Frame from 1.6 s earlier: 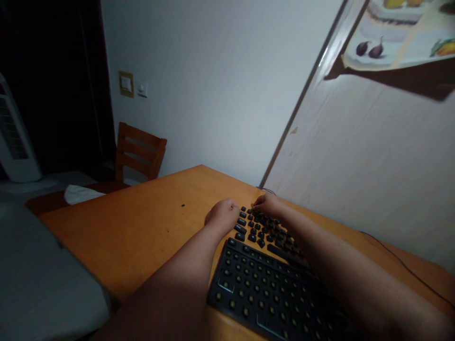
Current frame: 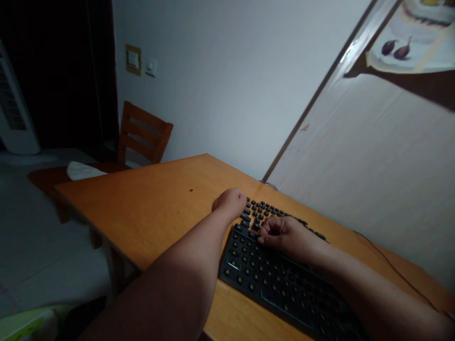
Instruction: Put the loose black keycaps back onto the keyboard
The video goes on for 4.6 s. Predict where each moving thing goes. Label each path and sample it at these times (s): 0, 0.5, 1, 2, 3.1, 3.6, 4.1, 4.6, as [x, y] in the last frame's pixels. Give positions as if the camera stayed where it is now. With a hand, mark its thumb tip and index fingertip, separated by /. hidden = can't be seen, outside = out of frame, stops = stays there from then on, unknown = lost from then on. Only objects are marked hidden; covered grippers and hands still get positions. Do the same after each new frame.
right hand: [262, 242]/[266, 242] [261, 240]/[266, 241] [259, 242]/[265, 242] [260, 238]/[265, 243] [260, 236]/[265, 243] [259, 238]/[265, 243] [259, 239]/[265, 246] [274, 249]/[259, 242]

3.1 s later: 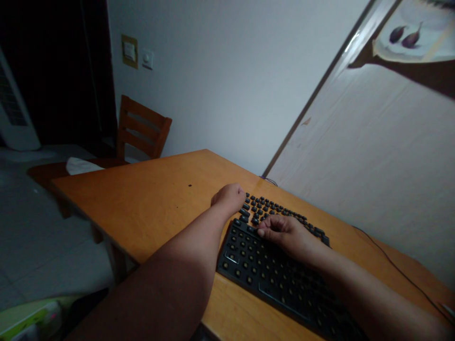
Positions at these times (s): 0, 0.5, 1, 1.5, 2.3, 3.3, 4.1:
right hand: [259, 231]/[264, 238] [258, 233]/[264, 238] [258, 233]/[264, 240] [272, 243]/[258, 237] [274, 228]/[263, 229] [262, 199]/[262, 198] [270, 205]/[270, 207]

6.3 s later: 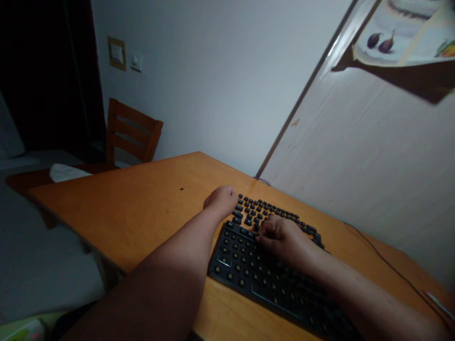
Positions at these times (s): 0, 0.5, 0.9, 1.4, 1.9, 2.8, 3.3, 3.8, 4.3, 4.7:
small black keycap: hidden hidden hidden [262, 201] [262, 199] [265, 204] [265, 238] stops
right hand: [260, 239]/[264, 245] [269, 242]/[263, 247] [267, 244]/[261, 247] [271, 223]/[266, 227] [264, 201]/[265, 202] [266, 206]/[264, 207] [268, 241]/[268, 245] stops

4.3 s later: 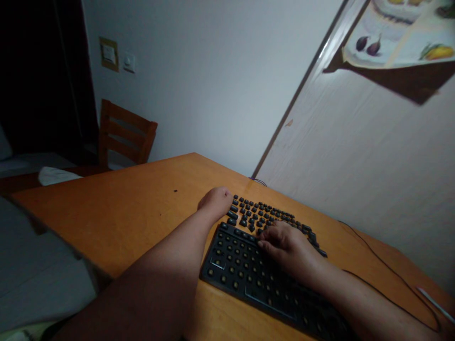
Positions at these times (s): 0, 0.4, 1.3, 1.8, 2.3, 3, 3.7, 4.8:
right hand: [265, 243]/[263, 247] [264, 244]/[262, 248] [266, 256]/[256, 249] [267, 255]/[258, 251] [267, 244]/[259, 244] [264, 240]/[264, 246] [265, 244]/[261, 246] [272, 251]/[262, 252]

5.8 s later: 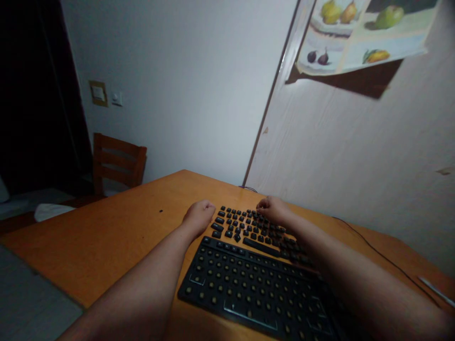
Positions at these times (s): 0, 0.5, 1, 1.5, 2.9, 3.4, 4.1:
small black keycap: [250, 211] [248, 210] [248, 211] [253, 229] [253, 256] stops
right hand: [259, 211]/[258, 212] [250, 212]/[250, 212] [249, 213]/[250, 213] [254, 232]/[256, 233] [253, 260]/[263, 255] [254, 260]/[261, 258] [269, 269]/[254, 263]

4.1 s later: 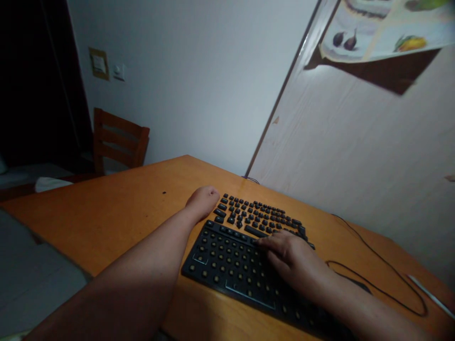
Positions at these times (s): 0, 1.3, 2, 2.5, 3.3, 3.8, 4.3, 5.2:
small black keycap: [259, 205] [256, 201] [259, 206] [262, 241] [262, 243] stops
right hand: [270, 255]/[255, 249] [258, 204]/[257, 203] [259, 206]/[261, 209] [266, 244]/[266, 247] [266, 246]/[266, 249] [266, 247]/[267, 251] [265, 248]/[266, 251] [275, 254]/[265, 256]

